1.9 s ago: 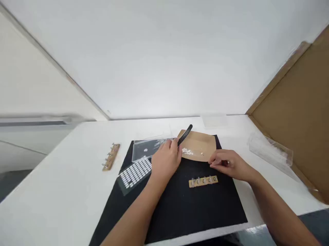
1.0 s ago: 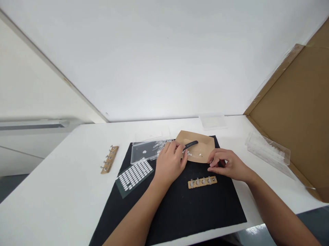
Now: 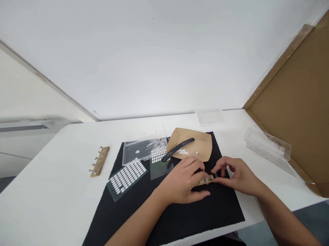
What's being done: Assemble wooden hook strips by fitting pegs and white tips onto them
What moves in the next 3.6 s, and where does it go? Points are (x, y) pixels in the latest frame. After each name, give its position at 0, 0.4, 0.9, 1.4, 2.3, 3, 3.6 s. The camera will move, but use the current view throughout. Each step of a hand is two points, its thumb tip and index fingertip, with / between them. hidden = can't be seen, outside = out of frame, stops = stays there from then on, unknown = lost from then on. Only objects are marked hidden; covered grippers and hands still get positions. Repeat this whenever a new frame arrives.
left hand: (210, 192)/(207, 179) (210, 191)/(208, 179) (210, 191)/(208, 180) (211, 192)/(208, 181) (212, 190)/(211, 182) (216, 190)/(209, 184) (216, 187)/(209, 185)
right hand: (215, 180)/(215, 171) (212, 183)/(212, 174) (211, 182)/(212, 176) (211, 182)/(212, 176) (211, 185)/(212, 177) (211, 183)/(213, 180) (213, 184)/(213, 179)

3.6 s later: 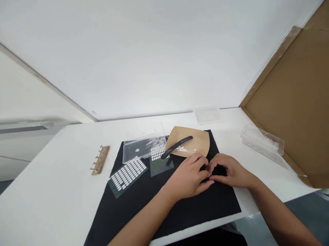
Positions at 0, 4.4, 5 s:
wooden strip with metal pegs: (101, 160) hidden (91, 162)

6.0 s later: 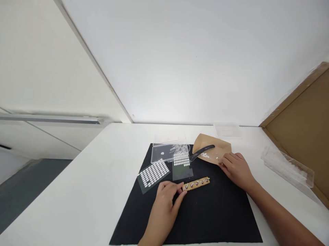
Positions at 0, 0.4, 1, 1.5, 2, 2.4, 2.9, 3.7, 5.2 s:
brown paper tray: (212, 149) (216, 144) stops
left hand: (184, 190)/(185, 190) (187, 190)/(187, 189) (205, 188)/(201, 176) (204, 183)/(206, 178) (205, 180)/(205, 182) (205, 181)/(203, 182) (198, 187)/(198, 181) (195, 182)/(196, 182) (199, 182)/(199, 183)
right hand: (221, 162)/(223, 165) (224, 159)/(224, 157) (211, 179)/(210, 178) (211, 180)/(210, 180) (210, 181)/(206, 181) (208, 179)/(208, 177) (209, 182)/(206, 173) (211, 187)/(205, 176) (205, 183)/(203, 180)

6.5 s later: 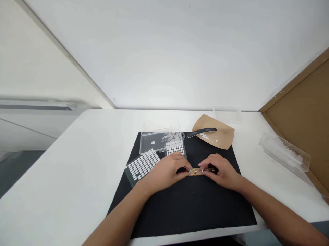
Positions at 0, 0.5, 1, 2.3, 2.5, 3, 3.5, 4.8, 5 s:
left hand: (190, 172)/(192, 173) (191, 172)/(192, 172) (192, 171)/(191, 175) (192, 172)/(191, 176) (192, 171)/(190, 176) (191, 172)/(190, 176) (190, 171)/(189, 175) (186, 172)/(180, 167) (168, 167)/(165, 165)
right hand: (202, 172)/(200, 167) (201, 173)/(200, 169) (201, 173)/(200, 169) (204, 175)/(202, 168) (205, 175)/(205, 170) (207, 175)/(207, 169) (211, 173)/(215, 173) (206, 176)/(202, 173) (205, 176)/(203, 175)

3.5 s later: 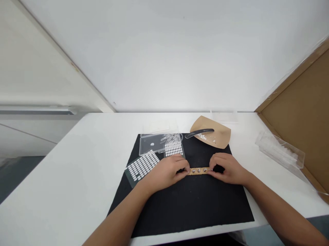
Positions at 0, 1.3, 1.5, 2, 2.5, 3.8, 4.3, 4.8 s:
sheet of white adhesive dots: (142, 167) (142, 167) (142, 167) (144, 168) (142, 168) (196, 198) (200, 195) (196, 201)
left hand: (188, 171)/(188, 174) (184, 171)/(178, 167) (167, 166)/(164, 165) (135, 176)/(140, 172) (140, 172)/(127, 169) (199, 194)/(205, 182) (197, 204)/(211, 196) (206, 205)/(211, 207)
right hand: (209, 172)/(212, 172) (203, 174)/(200, 172) (203, 175)/(201, 174) (205, 172)/(202, 172) (204, 172)/(200, 171) (201, 185)/(200, 179) (209, 199)/(206, 197) (211, 209)/(208, 205)

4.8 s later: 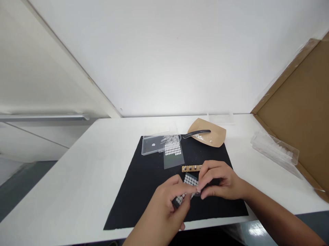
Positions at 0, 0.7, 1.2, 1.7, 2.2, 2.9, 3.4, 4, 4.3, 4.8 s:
sheet of white adhesive dots: (187, 188) (192, 195) (192, 203) (142, 174) stops
left hand: (196, 192)/(203, 197) (198, 204)/(212, 203) (198, 201)/(203, 193) (138, 168)/(131, 166) (200, 169)/(199, 169) (196, 169)/(200, 166) (196, 168)/(199, 168) (194, 166)/(197, 167) (195, 166)/(198, 167) (195, 170)/(195, 165)
right hand: (200, 196)/(197, 192) (205, 202)/(205, 201) (204, 174)/(204, 174) (203, 160)/(203, 162) (199, 165)/(200, 167) (199, 166)/(200, 165) (199, 169)/(199, 166) (199, 168)/(197, 166) (200, 167)/(196, 166) (200, 164)/(197, 165)

